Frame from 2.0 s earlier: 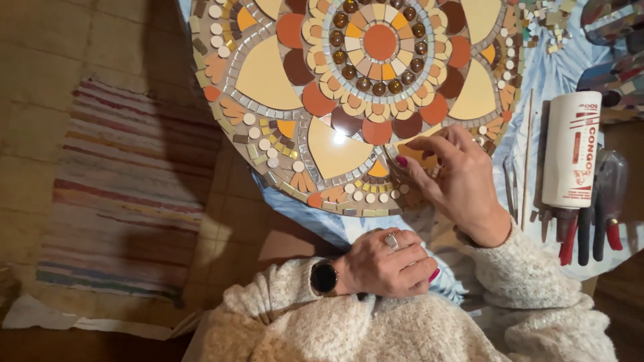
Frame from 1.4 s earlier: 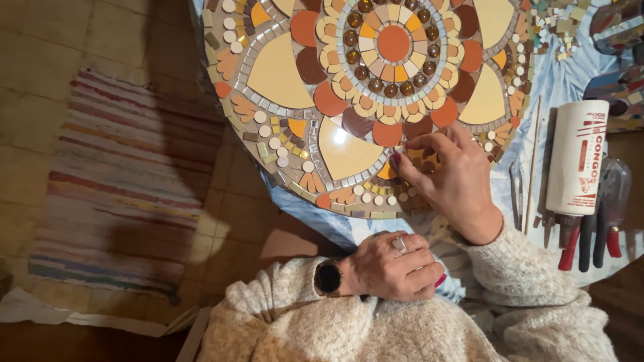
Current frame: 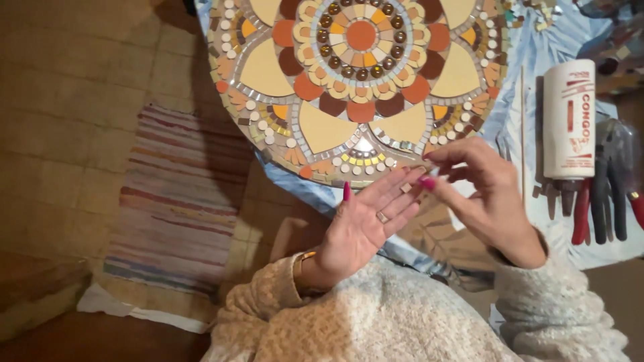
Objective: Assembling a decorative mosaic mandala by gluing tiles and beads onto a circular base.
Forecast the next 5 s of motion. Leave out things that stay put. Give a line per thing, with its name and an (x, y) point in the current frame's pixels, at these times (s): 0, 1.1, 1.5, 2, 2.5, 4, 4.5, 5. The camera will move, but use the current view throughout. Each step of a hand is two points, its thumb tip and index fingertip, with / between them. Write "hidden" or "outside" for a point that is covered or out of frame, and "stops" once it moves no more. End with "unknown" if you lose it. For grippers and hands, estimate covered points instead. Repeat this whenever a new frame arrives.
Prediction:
thin wooden skewer: (523, 141) (523, 141) (523, 141) (523, 141) (523, 141) (523, 141) (523, 141) (513, 156)
left hand: (349, 193)/(401, 170) (343, 196)/(395, 179) (330, 199)/(380, 174) (335, 191)/(386, 181) (350, 206)/(388, 178) (411, 266)/(427, 244) (406, 267)/(424, 258) (340, 269)/(361, 253)
right hand: (429, 179)/(432, 159) (407, 199)/(407, 179) (397, 205)/(390, 186) (411, 206)/(403, 186) (413, 198)/(405, 178) (480, 148)/(477, 135) (516, 200)/(526, 202) (516, 194)/(525, 201)

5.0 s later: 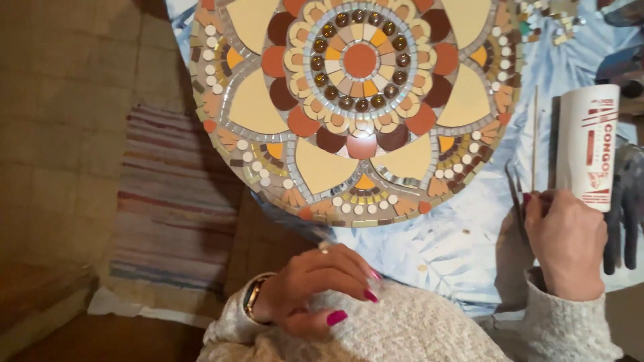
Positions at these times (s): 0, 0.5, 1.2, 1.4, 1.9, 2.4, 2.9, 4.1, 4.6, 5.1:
thin wooden skewer: (534, 161) (543, 171) (551, 169) (544, 165) (522, 169) (614, 219) (496, 226) (488, 238) stops
left hand: (337, 313)/(360, 296) (326, 253)/(331, 229) (324, 250)/(330, 230) (327, 251)/(338, 230) (337, 252)/(345, 234) (327, 255)/(331, 235) (403, 308)/(411, 303) (402, 297)/(414, 287) stops
right hand: (534, 200)/(544, 208) (537, 188)/(551, 196) (551, 203)/(553, 205) (531, 206)/(542, 213) (533, 200)/(545, 207) (561, 196)/(565, 198) (454, 204)/(448, 196) (419, 201)/(411, 196) stops

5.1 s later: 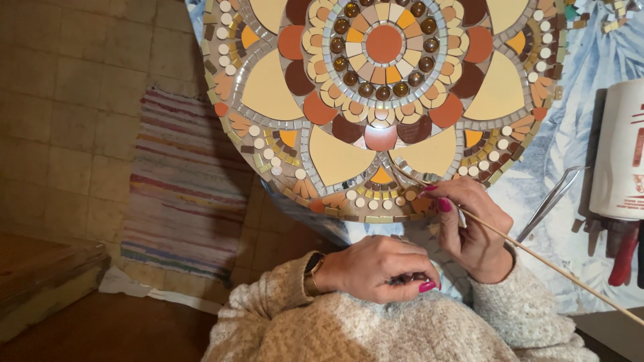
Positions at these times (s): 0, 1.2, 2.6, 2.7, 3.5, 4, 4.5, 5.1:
thin wooden skewer: (523, 247) (524, 248) (523, 252) (524, 253) (522, 251) (564, 228) (373, 112) (364, 104)
left hand: (420, 291)/(433, 282) (420, 288)/(432, 281) (420, 290)/(432, 282) (420, 289)/(432, 281) (420, 289)/(431, 281) (416, 289)/(428, 281) (406, 296)/(419, 287) (403, 301)/(417, 292)
right hand: (446, 195)/(438, 188) (445, 194)/(437, 188) (448, 195)/(441, 189) (448, 195)/(440, 188) (447, 194)/(439, 188) (517, 210)/(496, 199) (401, 167)/(415, 147) (394, 162)/(406, 142)

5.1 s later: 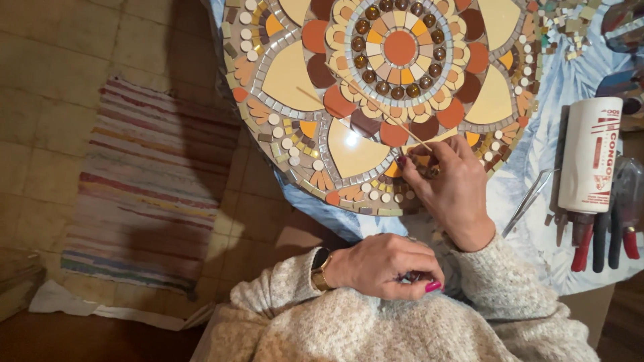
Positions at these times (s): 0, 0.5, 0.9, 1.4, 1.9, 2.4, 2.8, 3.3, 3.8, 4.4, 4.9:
thin wooden skewer: (382, 111) (433, 151) (439, 171) (484, 149) (414, 225) (425, 206) (377, 158) (443, 190) (533, 233) (533, 245) (529, 247)
small square mirror tile: hidden hidden hidden hidden hidden (418, 217) (404, 179) (401, 168) hidden hidden hidden
left hand: (424, 291)/(434, 282) (375, 242)/(396, 205) (374, 237)/(418, 213) (399, 254)/(428, 233) (385, 250)/(423, 225) (371, 238)/(402, 216) (357, 270)/(392, 260) (385, 285)/(409, 283) (439, 302)/(451, 297) (440, 291)/(455, 289) (437, 290)/(455, 290)
right hand: (407, 164)/(419, 147) (430, 197)/(442, 182) (428, 229)/(440, 215) (442, 242)/(446, 231) (438, 245)/(448, 230) (427, 225)/(435, 210) (413, 190)/(420, 177) (468, 190)/(460, 180) (494, 212)/(476, 199) (477, 210)/(462, 200) (476, 211)/(460, 201)

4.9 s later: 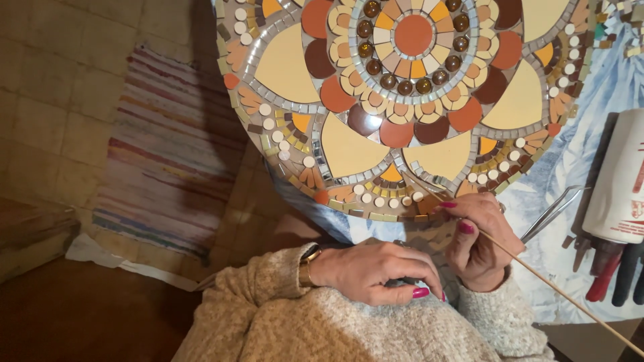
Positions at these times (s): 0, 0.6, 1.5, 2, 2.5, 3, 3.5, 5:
thin wooden skewer: (523, 263) (522, 265) (523, 272) (524, 273) (524, 271) (524, 262) (525, 262) (393, 109)
left hand: (415, 296)/(437, 297) (411, 296)/(433, 298) (415, 297)/(437, 298) (415, 295)/(437, 297) (413, 294)/(437, 296) (412, 293)/(436, 292) (412, 292)/(436, 293) (388, 304)/(413, 303)
right hand: (468, 216)/(454, 202) (462, 215)/(450, 204) (455, 215)/(446, 202) (452, 212)/(445, 200) (454, 213)/(446, 200) (463, 216)/(451, 205) (461, 214)/(451, 203) (414, 164)/(431, 150)

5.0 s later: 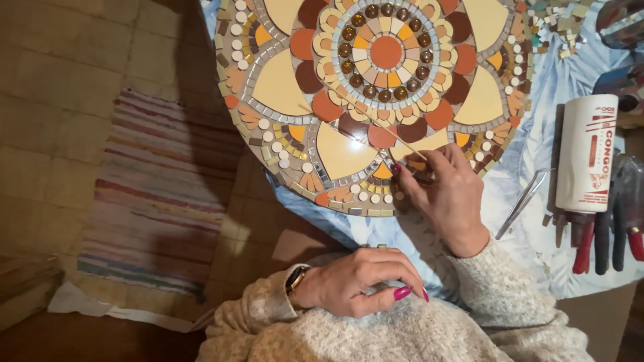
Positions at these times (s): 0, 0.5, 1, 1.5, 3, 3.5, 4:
thin wooden skewer: (378, 124) (391, 149) (420, 138) (479, 152) (384, 161) (410, 159) (393, 145)
small square mirror tile: (389, 162) (396, 180) (403, 199) (411, 220) (400, 180) hidden hidden
left hand: (393, 299)/(416, 295) (358, 234)/(378, 194) (362, 219)/(408, 203) (373, 218)/(412, 205) (398, 273)/(413, 259) (397, 269)/(408, 260) (393, 277)/(409, 270)
right hand: (401, 171)/(415, 157) (406, 196)/(417, 182) (406, 217)/(418, 196) (437, 211)/(438, 202) (417, 195)/(425, 183) (436, 188)/(441, 175) (417, 183)/(430, 170)

